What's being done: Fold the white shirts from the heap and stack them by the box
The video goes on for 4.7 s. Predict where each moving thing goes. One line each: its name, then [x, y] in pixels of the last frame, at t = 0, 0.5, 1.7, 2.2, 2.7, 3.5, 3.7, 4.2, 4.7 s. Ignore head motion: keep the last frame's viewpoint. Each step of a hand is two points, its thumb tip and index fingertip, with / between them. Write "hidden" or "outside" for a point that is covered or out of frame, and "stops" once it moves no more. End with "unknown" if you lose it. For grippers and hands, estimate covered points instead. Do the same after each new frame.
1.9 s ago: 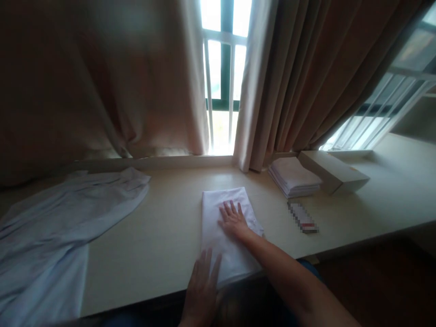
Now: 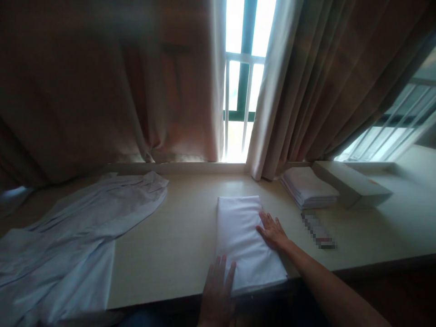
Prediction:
folded white shirt: [244, 238] [245, 241] [243, 255] [221, 260] [221, 255] [242, 254] [242, 254] [237, 250] [242, 248]
left hand: [229, 292]/[234, 264] [216, 294]/[235, 271] [258, 285]/[268, 277] [200, 295]/[205, 278] [183, 253]/[182, 248] unknown
right hand: [258, 227]/[261, 214] [282, 295]/[269, 270] [293, 294]/[278, 274] [276, 260]/[264, 244] [284, 249]/[280, 245] [250, 201]/[250, 200] [275, 229]/[279, 221] [263, 231]/[263, 223] [218, 261]/[223, 258]

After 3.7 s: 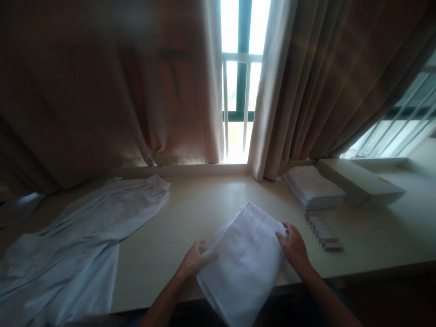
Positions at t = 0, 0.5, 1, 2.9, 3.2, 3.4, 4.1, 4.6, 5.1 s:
left hand: [215, 251]/[206, 242] [214, 241]/[213, 245] [215, 254]/[214, 260] [213, 239]/[226, 242] [213, 253]/[215, 257] [214, 269]/[214, 269] [203, 243]/[206, 243] [215, 217]/[214, 215] [223, 212]/[221, 214]
right hand: [277, 232]/[281, 223] [265, 233]/[265, 225] [218, 265]/[223, 262] [211, 265]/[206, 258] [217, 270]/[205, 268] [228, 253]/[219, 249] [215, 251]/[214, 237] [221, 245]/[217, 236] [221, 245]/[219, 237]

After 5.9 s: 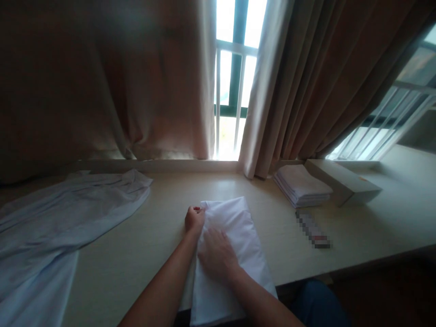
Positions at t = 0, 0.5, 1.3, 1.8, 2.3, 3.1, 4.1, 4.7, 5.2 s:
left hand: [204, 208]/[200, 208] [203, 202]/[201, 202] [196, 206]/[195, 202] [215, 213]/[208, 204] [211, 217]/[208, 205] [216, 213]/[208, 204] [221, 253]/[219, 230] [222, 254]/[219, 230] unknown
right hand: [200, 253]/[204, 233] [199, 255]/[203, 232] [198, 255]/[203, 231] [200, 254]/[205, 228] [211, 219]/[212, 208] [233, 222]/[238, 208] [233, 221]/[237, 207] [242, 270]/[243, 244] [211, 324]/[209, 295]

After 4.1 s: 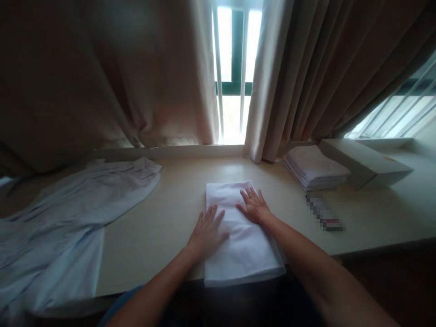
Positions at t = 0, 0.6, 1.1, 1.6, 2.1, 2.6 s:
folded white shirt: [238, 227] [235, 227] [238, 229] [238, 227] [238, 235] [236, 237]
right hand: [237, 204]/[242, 191] [247, 249]/[247, 226] [217, 294]/[214, 269] [207, 287]/[206, 286] [201, 303]/[205, 297] [193, 226]/[203, 210]

